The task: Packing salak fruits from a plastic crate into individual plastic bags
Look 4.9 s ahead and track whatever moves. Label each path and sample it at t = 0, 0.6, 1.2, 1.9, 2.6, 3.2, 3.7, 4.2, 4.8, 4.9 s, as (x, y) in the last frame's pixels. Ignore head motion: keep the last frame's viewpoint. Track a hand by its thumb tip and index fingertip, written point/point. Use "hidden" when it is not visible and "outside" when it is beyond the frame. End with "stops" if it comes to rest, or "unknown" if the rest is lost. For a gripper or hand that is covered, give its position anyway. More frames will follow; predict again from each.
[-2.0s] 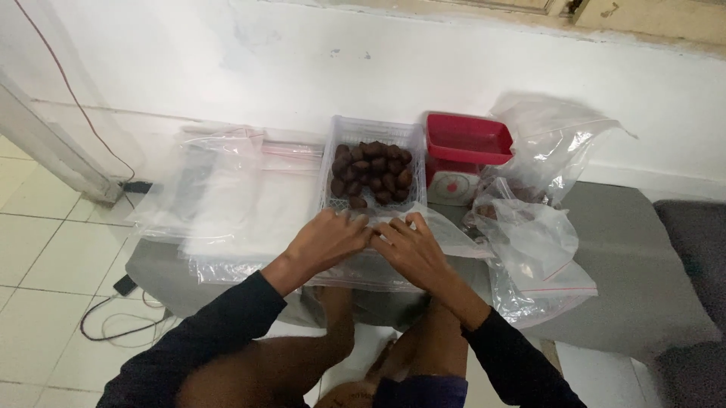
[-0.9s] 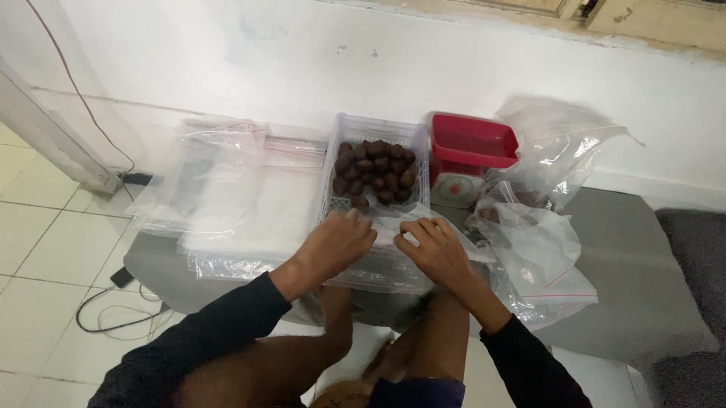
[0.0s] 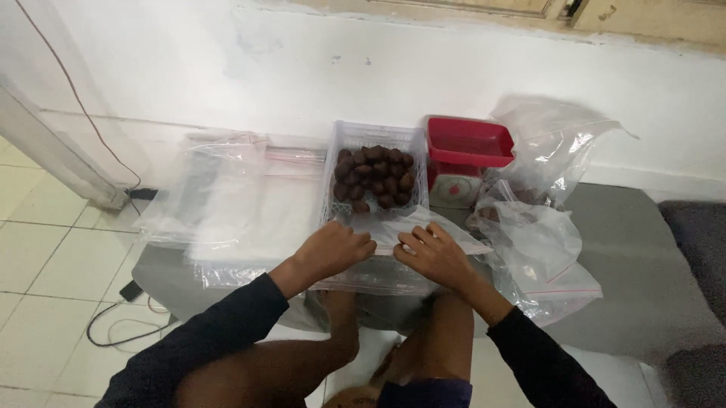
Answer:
clear zip bag with salak fruits: (388, 236) (387, 238) (380, 236) (381, 204) (377, 211) (376, 251) (374, 264) (371, 259) (372, 253) (373, 251)
left hand: (350, 247)/(358, 250) (341, 237)/(349, 240) (336, 218)/(341, 223) (365, 167)/(337, 160) (326, 176)/(318, 177) (307, 274)/(295, 278) (305, 307)/(306, 310) (365, 269)/(360, 241) (376, 263)/(372, 234) (377, 262)/(374, 232)
right hand: (399, 242)/(402, 251) (442, 233)/(440, 240) (469, 226)/(476, 235) (464, 190)/(497, 195) (453, 194)/(479, 198) (453, 283)/(461, 284) (440, 313)/(448, 313) (424, 316)/(425, 309) (377, 199)/(389, 196) (366, 197)/(375, 193)

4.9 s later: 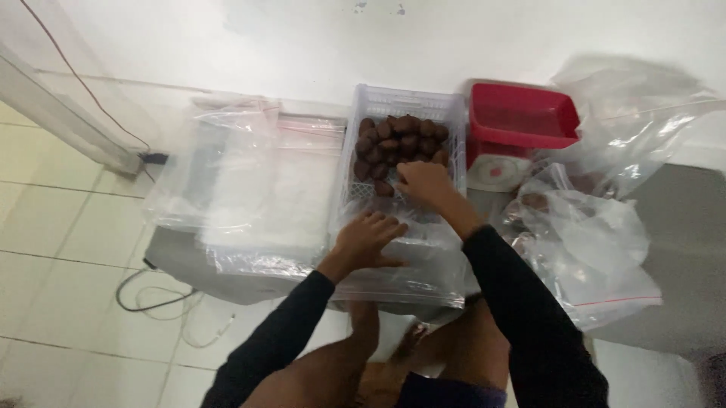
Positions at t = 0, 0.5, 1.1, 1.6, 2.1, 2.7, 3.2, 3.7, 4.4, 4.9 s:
brown salak fruit: (383, 188) (380, 188) (446, 121) (493, 112) stops
brown salak fruit: (414, 183) (414, 183) (414, 183) (414, 183) (414, 183) (414, 183) (407, 182) (409, 182) (411, 187) (418, 150)
left hand: (406, 266)/(403, 231) (406, 264)/(401, 228) (405, 223)/(394, 229) stops
right hand: (395, 185)/(405, 180) (380, 193)/(391, 180) (452, 122)/(463, 112) (493, 116)/(508, 105) (497, 111)/(508, 100) (417, 164)/(422, 160) (418, 190)/(408, 171) (417, 188)/(415, 175) (406, 198)/(422, 194) (412, 161)/(420, 142)

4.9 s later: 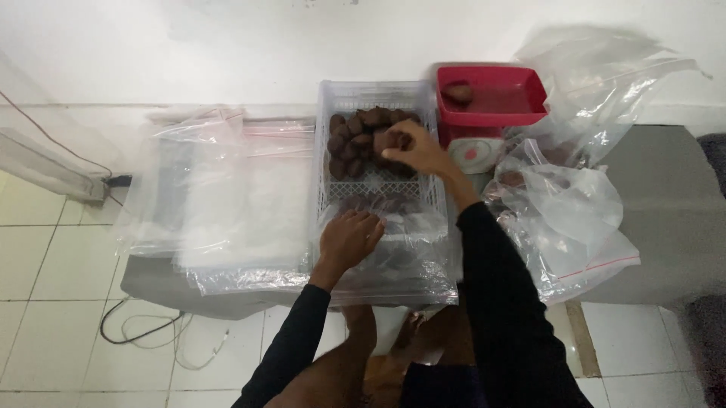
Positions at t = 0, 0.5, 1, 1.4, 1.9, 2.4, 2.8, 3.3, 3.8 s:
brown salak fruit: (388, 143) (500, 84) (485, 90) stops
brown salak fruit: (392, 159) (392, 159) (392, 159) (392, 159) (391, 162) (390, 163) (412, 137) (520, 90) (505, 96)
right hand: (383, 155)/(390, 134) (495, 96)/(508, 78) (485, 103)/(494, 80) (495, 71)/(494, 61) (401, 171)/(393, 151) (395, 168)/(385, 159) (404, 143)/(417, 119) (523, 93)/(535, 67) (516, 98)/(521, 79)

